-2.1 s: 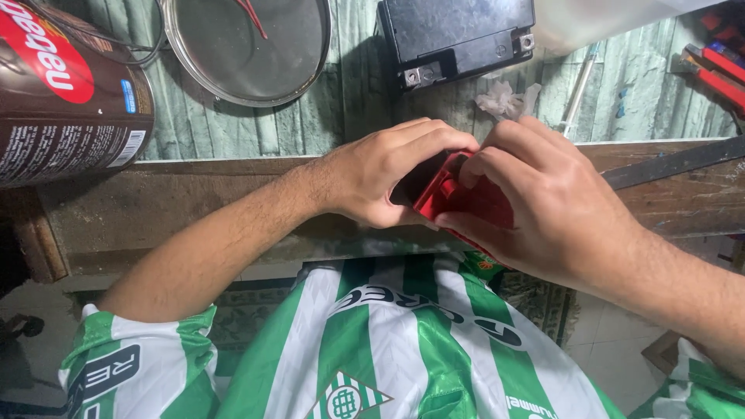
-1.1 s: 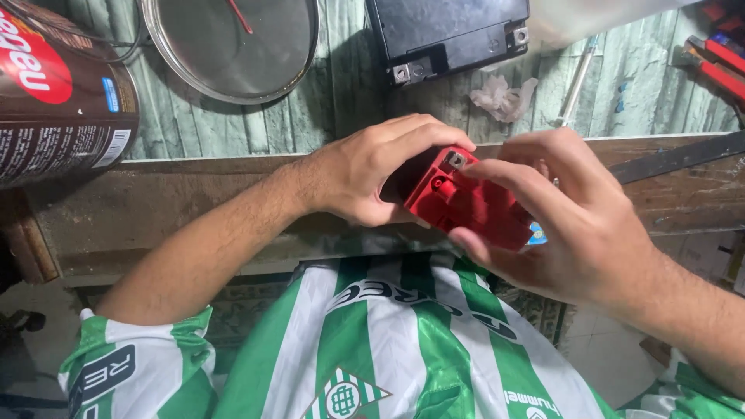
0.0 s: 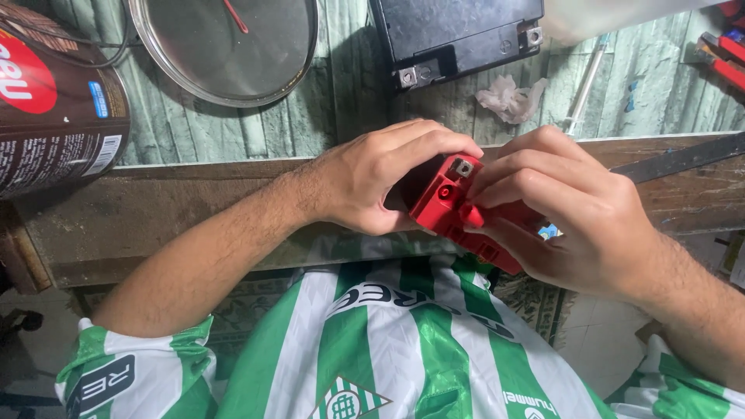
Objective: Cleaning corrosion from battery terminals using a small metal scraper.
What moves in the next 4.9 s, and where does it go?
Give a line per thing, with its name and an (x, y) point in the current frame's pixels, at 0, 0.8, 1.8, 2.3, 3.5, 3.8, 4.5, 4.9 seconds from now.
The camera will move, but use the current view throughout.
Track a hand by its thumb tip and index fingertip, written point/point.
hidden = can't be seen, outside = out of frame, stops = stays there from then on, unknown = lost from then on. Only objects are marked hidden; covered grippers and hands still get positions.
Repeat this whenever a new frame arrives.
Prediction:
red-topped battery: (463, 209) (452, 199) (454, 192) (456, 203) (516, 210) (533, 213) (533, 201) (537, 200)
left hand: (438, 214)/(474, 152) (434, 202)/(467, 147) (432, 215)/(473, 155) (466, 233)/(480, 178) (475, 231)/(482, 220) (491, 230)/(509, 229) (505, 235)/(506, 219) (503, 233)/(512, 219)
right hand: (464, 216)/(484, 202) (483, 218)/(466, 200) (482, 233)/(473, 215) (502, 230)/(514, 216) (521, 214)/(537, 172) (448, 270)/(586, 166) (456, 250)/(576, 143) (462, 249)/(565, 147)

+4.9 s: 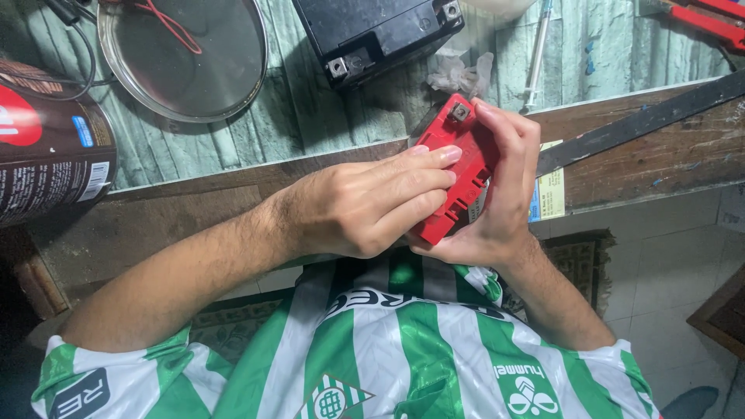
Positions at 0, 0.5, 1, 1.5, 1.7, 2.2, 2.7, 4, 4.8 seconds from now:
red-topped battery: (463, 165) (460, 165) (451, 163) (452, 161) (437, 171) (435, 170) (439, 163) (461, 161) (426, 175)
long flat metal scraper blade: (646, 119) (646, 119) (646, 119) (646, 119) (646, 119) (646, 119) (646, 119) (646, 119) (681, 125)
left hand: (432, 201)/(444, 188) (440, 199)/(435, 196) (432, 208)/(435, 199) (423, 209)/(430, 198) (415, 258)/(408, 172) (453, 249)/(420, 134) (444, 251)/(414, 132) (428, 193)/(407, 218) (434, 208)/(392, 161)
right hand: (403, 224)/(482, 110) (438, 207)/(444, 161) (447, 193)/(442, 193) (441, 204)/(447, 207) (415, 218)/(424, 185) (418, 212)/(424, 191) (437, 214)/(434, 190) (485, 222)/(512, 157) (576, 155)/(551, 168)

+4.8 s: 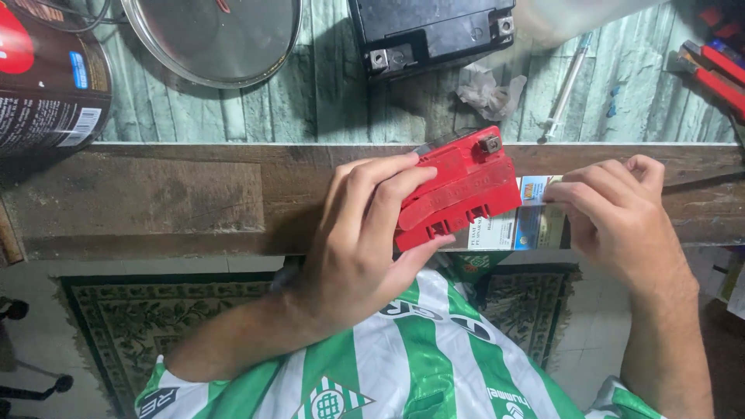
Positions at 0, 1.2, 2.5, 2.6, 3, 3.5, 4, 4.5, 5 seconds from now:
red-topped battery: (454, 189) (430, 188) (426, 188) (428, 189) (425, 188) (431, 187) stops
long flat metal scraper blade: (687, 184) (546, 194) (586, 146) (581, 131) (521, 194) (518, 185) (525, 203) (591, 173) (525, 211)
left hand: (453, 223)/(425, 168) (415, 210)/(443, 112) (416, 221)/(441, 118) (419, 219)/(441, 118) (420, 215)/(443, 118) (423, 203)/(446, 119) (426, 205)/(446, 118) stops
right hand: (586, 193)/(560, 201) (487, 191)/(491, 188) (475, 186)/(487, 173) (478, 185)/(480, 175) (460, 188)/(502, 223) (481, 193)/(500, 200) (469, 196)/(504, 238) (485, 207)/(494, 201) (479, 207)/(519, 234)

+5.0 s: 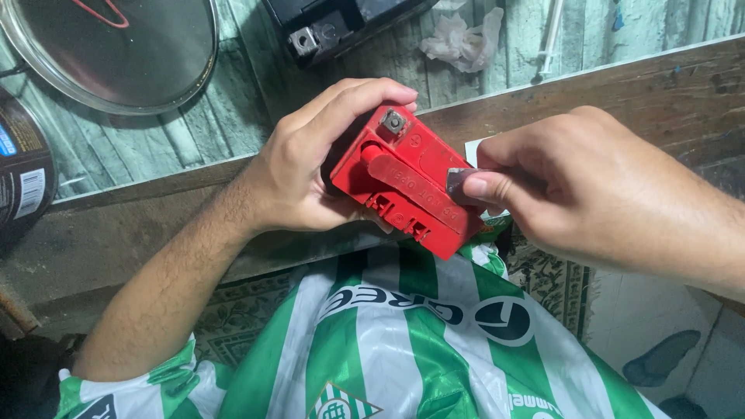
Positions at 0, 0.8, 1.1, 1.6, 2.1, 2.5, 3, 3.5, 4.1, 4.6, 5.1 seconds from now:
red-topped battery: (405, 179) (411, 178) (409, 178) (409, 178) (436, 183) (446, 187) (433, 198) (432, 208) (441, 207) (443, 208) (469, 202)
long flat metal scraper blade: (524, 184) (517, 180) (522, 183) (527, 178) (557, 203) (521, 249) (491, 234) (478, 213) (567, 222) (572, 222) (556, 197)
left hand: (407, 208)/(405, 93) (408, 197)/(406, 94) (410, 197)/(408, 95) (408, 206)/(403, 94) (445, 226)/(414, 169) (410, 174)/(400, 181) (391, 206)/(396, 166) (365, 192)/(408, 171) (393, 209)/(409, 171) (389, 209)/(406, 178) (490, 220)/(441, 182)
right hand: (471, 184)/(524, 206) (495, 190)/(508, 190) (475, 193)/(542, 210) (505, 196)/(527, 196) (503, 220)/(519, 192) (444, 231)/(469, 209) (411, 258)/(450, 193) (418, 251)/(461, 190) (415, 248)/(479, 202) (418, 249)/(485, 201) (525, 213)/(554, 188)

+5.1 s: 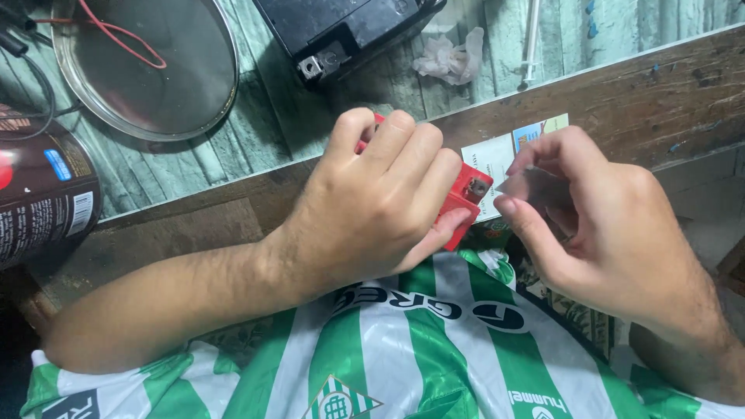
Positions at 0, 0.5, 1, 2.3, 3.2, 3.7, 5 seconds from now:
red-topped battery: (448, 196) (455, 190) (458, 188) (409, 177) stops
long flat metal scraper blade: (530, 189) (511, 207) (520, 226) (495, 197) (533, 202) (529, 192) (527, 186)
left hand: (470, 212)/(421, 178) (462, 171)/(431, 183) (462, 176)/(422, 179) (407, 217)/(390, 108) (420, 200)/(389, 118) (409, 179)/(373, 131) (396, 175)/(374, 132)
right hand: (504, 205)/(527, 180) (438, 255)/(482, 171) (501, 242)/(522, 202) (483, 193)/(516, 205) (505, 205)/(525, 210) (505, 193)/(526, 206) (508, 183)/(528, 197)

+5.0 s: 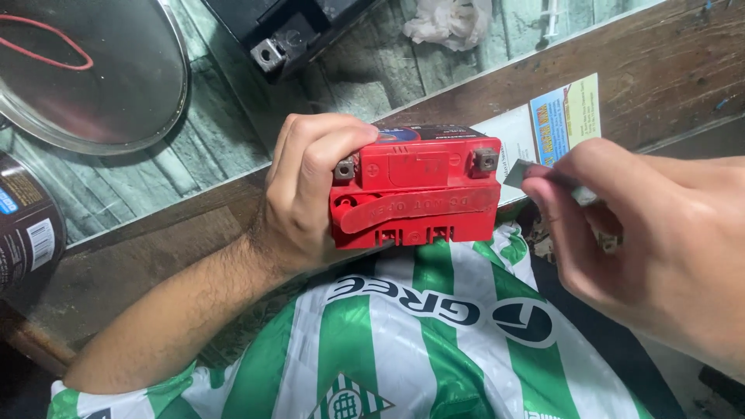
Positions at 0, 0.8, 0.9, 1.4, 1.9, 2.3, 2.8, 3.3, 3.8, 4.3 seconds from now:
long flat metal scraper blade: (561, 184) (554, 183) (540, 181) (547, 182) (524, 166) (509, 160) (514, 156) (509, 156) (508, 166) (510, 170)
left hand: (396, 185)/(363, 133) (394, 173)/(367, 132) (394, 172)/(367, 133) (391, 168)/(366, 131) (400, 182)/(377, 121) (398, 171)/(382, 123) (397, 171)/(382, 120) (399, 172)/(384, 120) (404, 168)/(388, 120) (401, 165)/(388, 124)
right hand: (536, 180)/(561, 197) (527, 183)/(571, 211) (529, 183)/(582, 224) (541, 181)/(560, 201) (493, 171)/(508, 153) (485, 157)/(507, 154) (488, 159)/(505, 164) (494, 166)/(498, 148) (486, 179)/(522, 185) (493, 181)/(518, 188)

